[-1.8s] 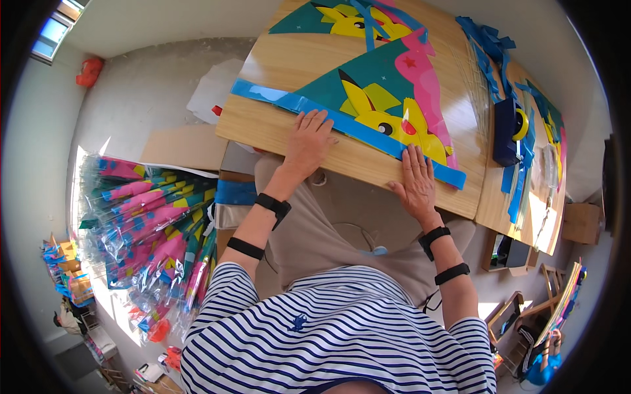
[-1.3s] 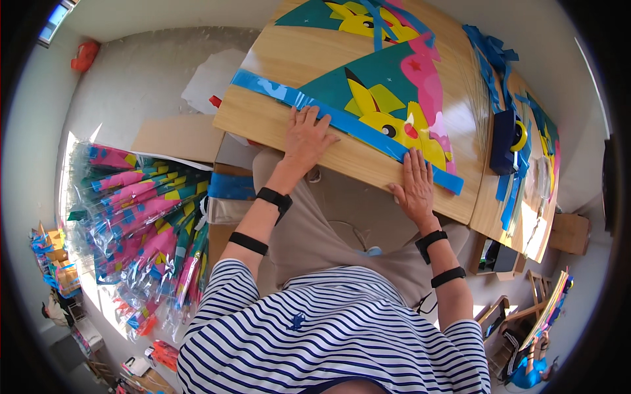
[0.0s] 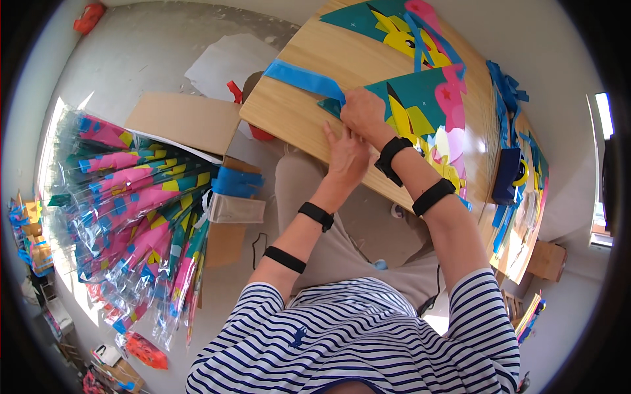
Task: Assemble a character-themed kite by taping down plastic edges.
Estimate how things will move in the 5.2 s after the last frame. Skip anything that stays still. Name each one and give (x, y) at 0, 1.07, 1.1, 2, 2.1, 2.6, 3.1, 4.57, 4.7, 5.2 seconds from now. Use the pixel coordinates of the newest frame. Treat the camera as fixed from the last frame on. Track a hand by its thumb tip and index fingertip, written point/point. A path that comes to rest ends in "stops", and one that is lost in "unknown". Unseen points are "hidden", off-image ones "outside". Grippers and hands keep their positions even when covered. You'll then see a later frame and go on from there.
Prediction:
long blue plastic ribbon: (337, 95) (374, 106) (375, 107) (387, 123) (389, 128) (391, 138) stops
left hand: (368, 154)/(369, 131) (370, 155)/(362, 131) (370, 155)/(362, 131) (366, 155)/(359, 138) (368, 155)/(361, 140) (367, 156)/(359, 142) (357, 153)/(360, 140) (366, 132)/(356, 128) (364, 131)/(357, 125) (365, 131)/(371, 124)
right hand: (346, 104)/(350, 104) (387, 101)/(385, 103) (388, 102)/(386, 105) (403, 125)/(401, 127) (405, 132)/(403, 136) (400, 155)/(404, 159) (394, 157)/(402, 159) stops

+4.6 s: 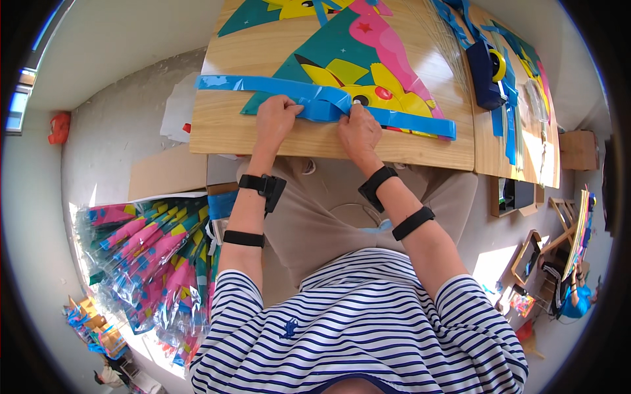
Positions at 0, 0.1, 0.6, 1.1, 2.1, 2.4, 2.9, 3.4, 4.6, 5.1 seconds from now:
long blue plastic ribbon: (328, 102) (329, 103) (328, 102) (328, 102) (332, 102) (340, 103) (356, 106) (367, 108) (349, 101) (343, 101)
left hand: (301, 107)/(292, 108) (301, 107)/(293, 105) (300, 107)/(302, 98) (297, 104)/(297, 100) (304, 113)/(305, 112) (304, 112)/(305, 111) (302, 113)/(303, 112) (298, 113)/(299, 111) (303, 113)/(303, 111) (306, 113)/(306, 112)
right hand: (345, 116)/(353, 114) (345, 117)/(353, 114) (345, 117)/(353, 111) (345, 116)/(354, 110) (349, 114)/(355, 112) (366, 110)/(370, 114) (395, 119)/(399, 122) (418, 123)/(423, 125) (382, 100)/(382, 94) (359, 98)/(358, 87)

